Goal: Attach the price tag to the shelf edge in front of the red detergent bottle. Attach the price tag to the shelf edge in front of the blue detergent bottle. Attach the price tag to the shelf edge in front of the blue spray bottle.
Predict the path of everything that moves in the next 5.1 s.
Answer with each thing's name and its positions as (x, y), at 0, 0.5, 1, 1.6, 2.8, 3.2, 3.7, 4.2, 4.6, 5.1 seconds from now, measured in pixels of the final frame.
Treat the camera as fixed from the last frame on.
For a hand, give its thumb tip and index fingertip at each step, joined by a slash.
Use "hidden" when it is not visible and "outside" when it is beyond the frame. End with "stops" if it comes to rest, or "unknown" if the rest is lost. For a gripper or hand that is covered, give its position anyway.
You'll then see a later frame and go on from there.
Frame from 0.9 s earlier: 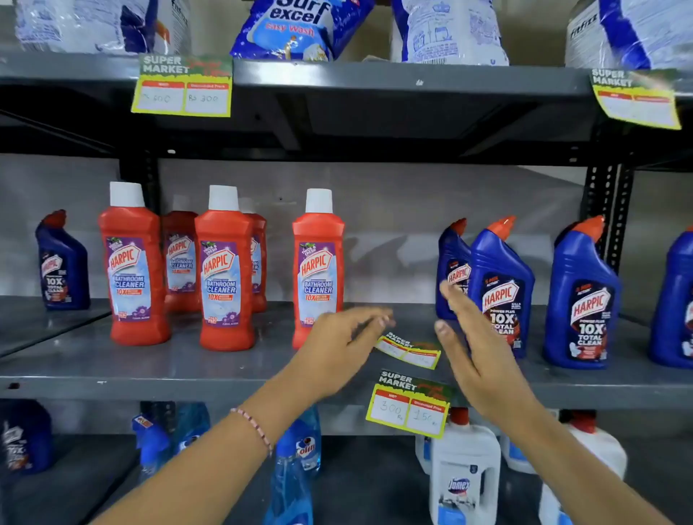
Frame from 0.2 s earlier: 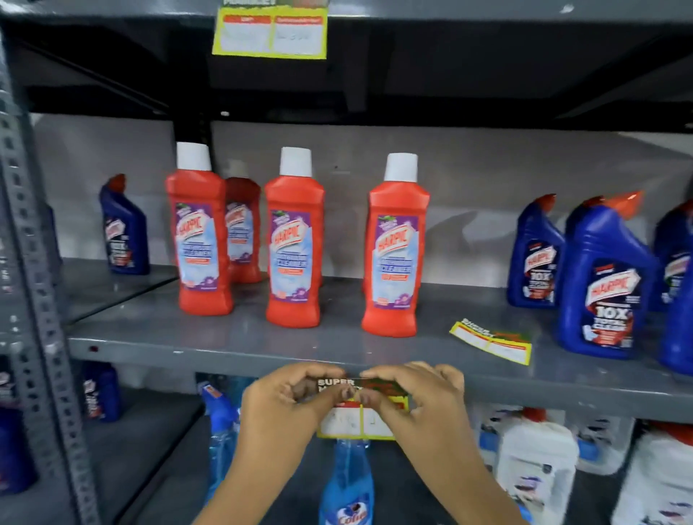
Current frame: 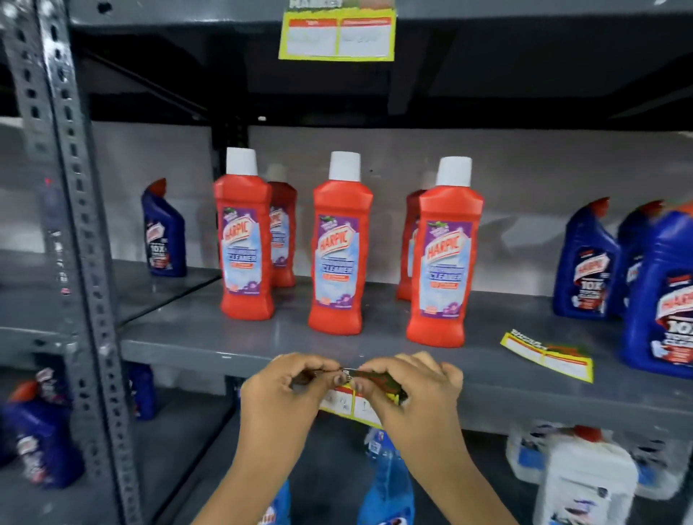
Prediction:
yellow supermarket price tag: (357, 397) (343, 391) (342, 401) stops
yellow supermarket price tag: (548, 355) (548, 355) (536, 348) (668, 398) outside outside stops
left hand: (337, 378)/(343, 369) (316, 372)/(318, 348) (341, 358)/(372, 356) (657, 371)/(668, 369) outside outside outside outside outside outside
right hand: (351, 382)/(361, 371) (347, 381)/(368, 361) (545, 352)/(570, 336) (692, 386)/outside outside outside outside outside outside outside

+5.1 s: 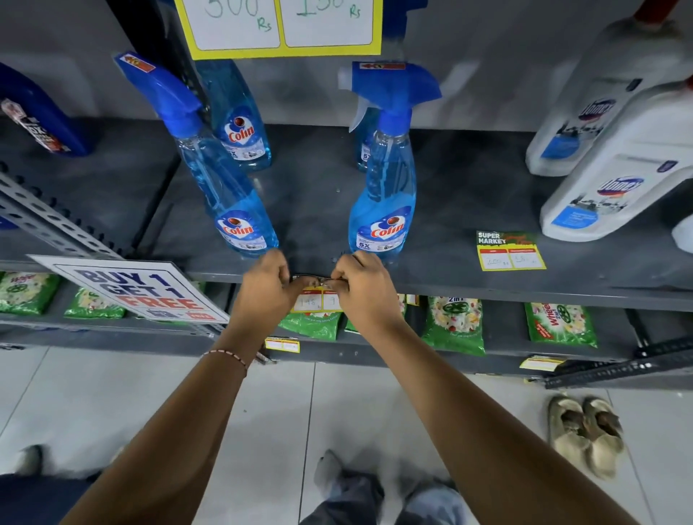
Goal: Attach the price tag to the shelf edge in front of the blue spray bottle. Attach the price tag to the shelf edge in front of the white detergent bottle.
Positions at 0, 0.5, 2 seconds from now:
yellow supermarket price tag: (510, 251) (494, 252) (668, 316)
left hand: (304, 278)/(285, 278) (379, 299)/(395, 303) (650, 299)/(634, 305)
right hand: (341, 283)/(340, 279) (491, 252)/(514, 228) outside

